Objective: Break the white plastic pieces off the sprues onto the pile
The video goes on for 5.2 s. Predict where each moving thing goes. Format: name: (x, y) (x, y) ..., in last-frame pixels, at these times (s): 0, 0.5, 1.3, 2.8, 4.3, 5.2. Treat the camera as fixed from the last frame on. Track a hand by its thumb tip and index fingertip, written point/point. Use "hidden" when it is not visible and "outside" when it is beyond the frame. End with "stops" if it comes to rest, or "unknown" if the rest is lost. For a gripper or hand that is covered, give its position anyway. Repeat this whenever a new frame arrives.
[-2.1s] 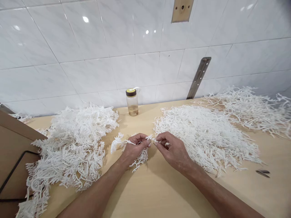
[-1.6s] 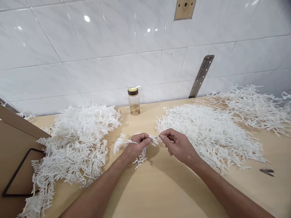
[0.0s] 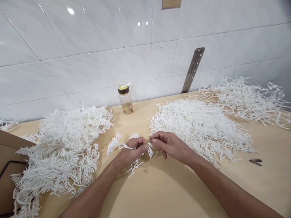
white branched plastic sprue: (134, 150) (133, 150) (135, 152) (134, 151) (134, 153) (132, 156)
right hand: (153, 140)/(151, 141) (152, 143)/(149, 145) (164, 132)/(161, 134) (154, 144)/(152, 147) (154, 144)/(153, 149) (155, 141)/(157, 144)

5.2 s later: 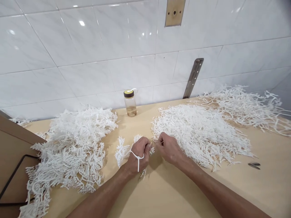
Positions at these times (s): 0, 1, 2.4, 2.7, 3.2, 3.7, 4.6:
white branched plastic sprue: (136, 154) (136, 152) (137, 153) (137, 152) (138, 147) stops
right hand: (158, 142)/(161, 145) (153, 145)/(153, 147) (152, 150)/(156, 154) (153, 150)/(155, 152) (152, 144)/(155, 148) (152, 148)/(156, 154) (155, 148)/(156, 150)

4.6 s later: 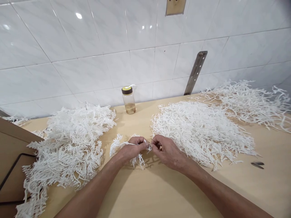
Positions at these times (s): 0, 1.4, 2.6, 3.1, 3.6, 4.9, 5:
white branched plastic sprue: (135, 147) (134, 152) (136, 147) (136, 148) (134, 146) (131, 152) (130, 150)
left hand: (151, 145)/(146, 149) (149, 142)/(148, 147) (152, 143)/(150, 146) (152, 147)/(150, 150) (150, 142)/(148, 146) (149, 142)/(147, 146) (148, 139)/(147, 143)
right hand: (153, 147)/(154, 149) (154, 144)/(154, 147) (153, 144)/(156, 150) (154, 148)/(156, 151) (158, 138)/(160, 143) (162, 136)/(161, 139) (169, 130)/(168, 134)

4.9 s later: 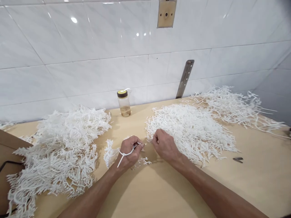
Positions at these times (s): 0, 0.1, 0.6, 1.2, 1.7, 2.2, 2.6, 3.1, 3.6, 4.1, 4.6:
white branched plastic sprue: (126, 154) (126, 152) (120, 143) (127, 143) (133, 147) (131, 144) (130, 144) stops
left hand: (144, 144)/(143, 148) (143, 141)/(142, 145) (134, 131)/(134, 133) (143, 137)/(141, 137) (143, 139)/(146, 135) (137, 133)/(143, 130) (141, 140)/(142, 130) (141, 140)/(141, 135) (143, 141)/(142, 138) (145, 139)/(140, 143) (143, 139)/(140, 138)
right hand: (157, 137)/(156, 141) (163, 132)/(162, 135) (146, 150)/(141, 153) (155, 141)/(150, 126) (152, 138)/(149, 132) (148, 140)/(147, 141) (145, 143)/(146, 145) (147, 142)/(146, 145) (148, 141)/(148, 143) (148, 140)/(149, 143) (146, 142)/(147, 143)

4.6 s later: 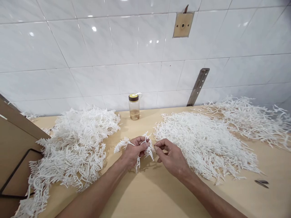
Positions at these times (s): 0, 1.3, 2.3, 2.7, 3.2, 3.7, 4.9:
white branched plastic sprue: (137, 147) (138, 150) (142, 154) (139, 152) (141, 154) (139, 151) (139, 149)
left hand: (152, 143)/(149, 142) (155, 150)/(153, 153) (160, 154)/(154, 159) (154, 146)/(150, 153) (155, 149)/(151, 155) (153, 145)/(149, 153) (152, 143)/(149, 147)
right hand: (155, 146)/(156, 148) (155, 147)/(155, 152) (169, 140)/(167, 144) (156, 146)/(153, 147) (157, 148)/(155, 152) (172, 135)/(172, 135) (154, 148)/(154, 152)

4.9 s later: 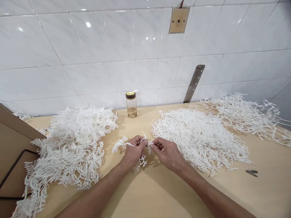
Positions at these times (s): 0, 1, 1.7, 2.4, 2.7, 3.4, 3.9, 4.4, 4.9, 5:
white branched plastic sprue: (137, 146) (136, 144) (138, 145) (139, 146) (139, 146) (137, 148) (140, 151) (137, 147) stops
left hand: (150, 140)/(147, 144) (149, 137)/(146, 139) (153, 144)/(148, 142) (155, 145)/(152, 142) (153, 143)/(149, 140) (150, 144)/(147, 150) (154, 147)/(150, 154) (151, 141)/(146, 148) stops
right hand: (152, 144)/(151, 148) (152, 145)/(149, 144) (154, 142)/(153, 142) (153, 143)/(153, 148) (156, 143)/(156, 148) (155, 146)/(155, 150) (165, 137)/(164, 141) (151, 145)/(150, 148) (153, 145)/(152, 148) (153, 146)/(153, 150)

